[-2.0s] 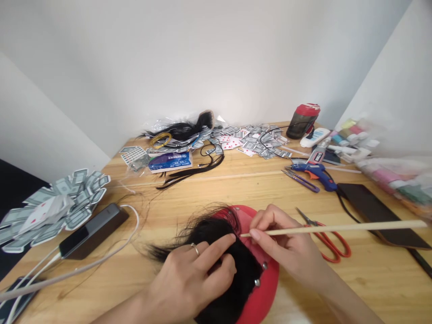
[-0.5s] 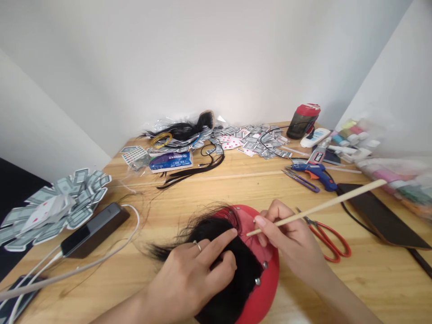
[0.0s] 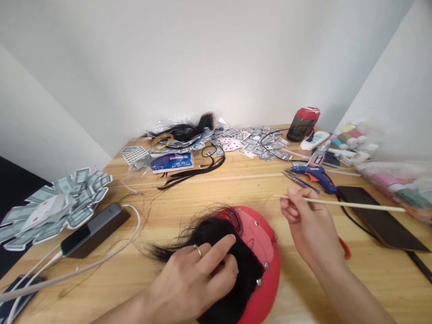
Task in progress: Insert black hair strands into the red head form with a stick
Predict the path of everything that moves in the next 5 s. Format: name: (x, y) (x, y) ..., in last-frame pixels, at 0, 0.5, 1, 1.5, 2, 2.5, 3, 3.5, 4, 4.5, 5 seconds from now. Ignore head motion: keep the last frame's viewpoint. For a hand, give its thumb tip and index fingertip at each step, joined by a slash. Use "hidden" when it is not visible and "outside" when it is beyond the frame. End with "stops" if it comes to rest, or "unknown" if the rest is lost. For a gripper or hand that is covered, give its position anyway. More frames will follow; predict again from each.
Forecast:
long wooden stick: (340, 203) (365, 233) (313, 264) (337, 245) (325, 258) (324, 257) (322, 263) (325, 263) (337, 238) (334, 223) (327, 220)
left hand: (223, 263)/(230, 262) (224, 269)/(229, 274) (230, 269)/(235, 275) (231, 270)/(233, 277) (232, 272)/(234, 275) (231, 272)/(235, 275) (230, 269)/(235, 274) (229, 270)/(235, 275) (231, 268)/(235, 275) (235, 241)/(231, 260) (232, 231)/(228, 245)
right hand: (286, 188)/(295, 202) (329, 197)/(338, 197) (255, 230)/(239, 232) (272, 216)/(259, 211) (262, 238)/(267, 247) (259, 238)/(264, 248) (259, 235)/(266, 250) (259, 236)/(266, 250) (257, 228)/(265, 243) (256, 224)/(264, 235) (260, 221)/(264, 234)

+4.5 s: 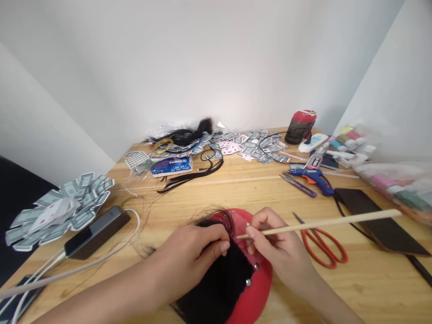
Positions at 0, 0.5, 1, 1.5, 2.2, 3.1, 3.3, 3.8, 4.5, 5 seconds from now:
long wooden stick: (319, 225) (311, 222) (301, 214) (295, 213) (301, 218) (302, 219) (304, 222) (300, 219) (291, 211) (294, 210)
small bunch of black hair strands: hidden (232, 235) hidden hidden (204, 243) (192, 224) (188, 224) (187, 222) (193, 226) (190, 226)
left hand: (225, 243)/(221, 261) (223, 233)/(220, 246) (214, 252)/(225, 256) (190, 261)/(203, 283) (206, 231)/(202, 249) (191, 212)/(188, 226) (186, 210)/(185, 225) (182, 210)/(183, 223) (196, 213)/(190, 227) (192, 214)/(187, 228)
right hand: (246, 225)/(254, 237) (248, 223)/(253, 236) (247, 218)/(253, 230) (246, 216)/(250, 227) (248, 223)/(255, 236) (245, 221)/(252, 236) (244, 222)/(252, 237) (245, 221)/(251, 238) (247, 216)/(259, 237) (247, 214)/(260, 236)

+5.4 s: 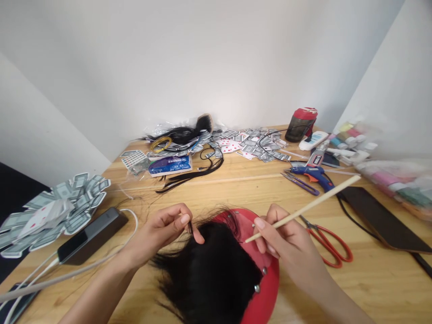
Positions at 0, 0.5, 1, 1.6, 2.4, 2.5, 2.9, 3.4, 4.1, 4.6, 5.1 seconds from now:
long wooden stick: (302, 210) (304, 208) (307, 212) (316, 216) (301, 209) (300, 209) (303, 208) (311, 208) (326, 262) (308, 266) (346, 263)
small bunch of black hair strands: (190, 227) (163, 189) hidden hidden hidden hidden hidden (206, 227) (169, 201) (190, 216) (201, 230)
left hand: (192, 214)/(186, 228) (167, 188)/(170, 194) (213, 265)/(221, 270) (216, 263)/(218, 266) (219, 263)/(216, 269) (217, 263)/(216, 269) (217, 261)/(216, 267) (195, 232)/(207, 232) (164, 201)/(169, 208) (183, 219)/(189, 226) (195, 232)/(205, 239)
right hand: (254, 216)/(269, 238) (255, 215)/(269, 236) (256, 219)/(264, 238) (257, 222)/(260, 240) (252, 217)/(263, 238) (252, 219)/(263, 239) (254, 215)/(267, 235) (259, 208)/(270, 227) (289, 226)/(270, 220) (252, 211)/(237, 208) (276, 202)/(261, 195)

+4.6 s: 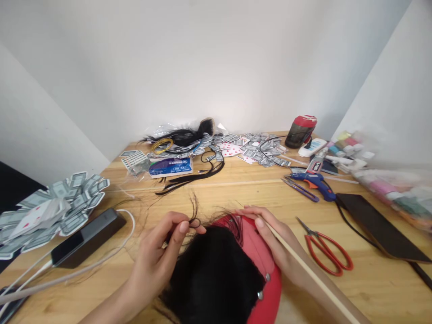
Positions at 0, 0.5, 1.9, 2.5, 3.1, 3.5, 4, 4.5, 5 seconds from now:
long wooden stick: (312, 274) (351, 272) (311, 270) (311, 270) (327, 249) (339, 238) (341, 229) (322, 220) (318, 219)
small bunch of black hair strands: (193, 220) (205, 234) hidden hidden (217, 255) (240, 240) hidden hidden hidden
left hand: (186, 223)/(192, 230) (198, 237)/(209, 244) (220, 257)/(226, 260) (221, 257)/(227, 260) (213, 244)/(218, 260) (236, 240)/(233, 258) (228, 249)/(232, 262) (214, 261)/(232, 273) (213, 250)/(218, 259)
right hand: (255, 217)/(239, 213) (280, 208)/(264, 200) (258, 246)/(263, 257) (258, 247)/(262, 258) (255, 236)/(262, 253) (257, 236)/(261, 252) (258, 233)/(263, 248) (257, 226)/(261, 242) (257, 227)/(262, 243)

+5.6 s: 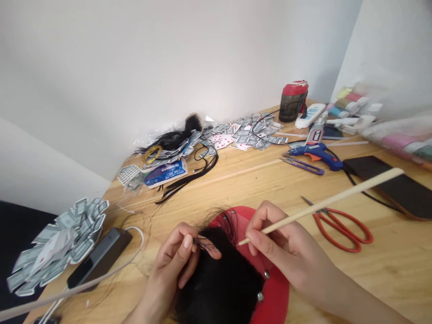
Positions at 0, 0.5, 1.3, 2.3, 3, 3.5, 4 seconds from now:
long wooden stick: (321, 206) (326, 223) (331, 221) (308, 201) (318, 195) (337, 235) (288, 250)
small bunch of black hair strands: (201, 242) (202, 244) (194, 237) (197, 242) (156, 205) (163, 209) (194, 220)
left hand: (192, 234)/(199, 245) (193, 235)/(199, 247) (189, 229)/(191, 239) (193, 230)/(194, 239) (158, 203)/(154, 214) (161, 212)/(163, 219) (188, 224)/(189, 233)
right hand: (247, 226)/(255, 243) (250, 231)/(255, 247) (247, 231)/(253, 249) (245, 225)/(261, 249) (254, 208)/(269, 227) (289, 216)/(288, 222) (272, 261)/(253, 258)

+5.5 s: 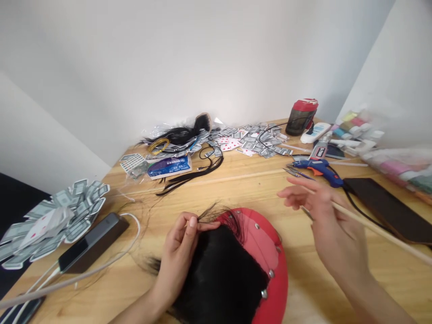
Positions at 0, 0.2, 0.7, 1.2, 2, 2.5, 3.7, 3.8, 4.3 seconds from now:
long wooden stick: (361, 221) (347, 231) (333, 260) (331, 266) (328, 273) (328, 269) (335, 241) (336, 239) (354, 231)
small bunch of black hair strands: (204, 214) (204, 214) (205, 214) (206, 215) (206, 215) (206, 215) (197, 212) (206, 219) (240, 231)
left hand: (202, 218)/(198, 228) (201, 218)/(197, 229) (201, 217)/(198, 229) (198, 218)/(197, 228) (201, 215)/(198, 228) (201, 218)/(197, 229) (187, 219)/(191, 226) (201, 224)/(203, 240) (239, 239)/(238, 254)
right hand: (315, 186)/(288, 180) (280, 215)/(269, 217) (261, 248)/(268, 255) (260, 238)/(271, 260) (261, 241)/(274, 258) (262, 240)/(271, 257) (260, 229)/(272, 255) (259, 228)/(272, 253) (256, 227)/(269, 248)

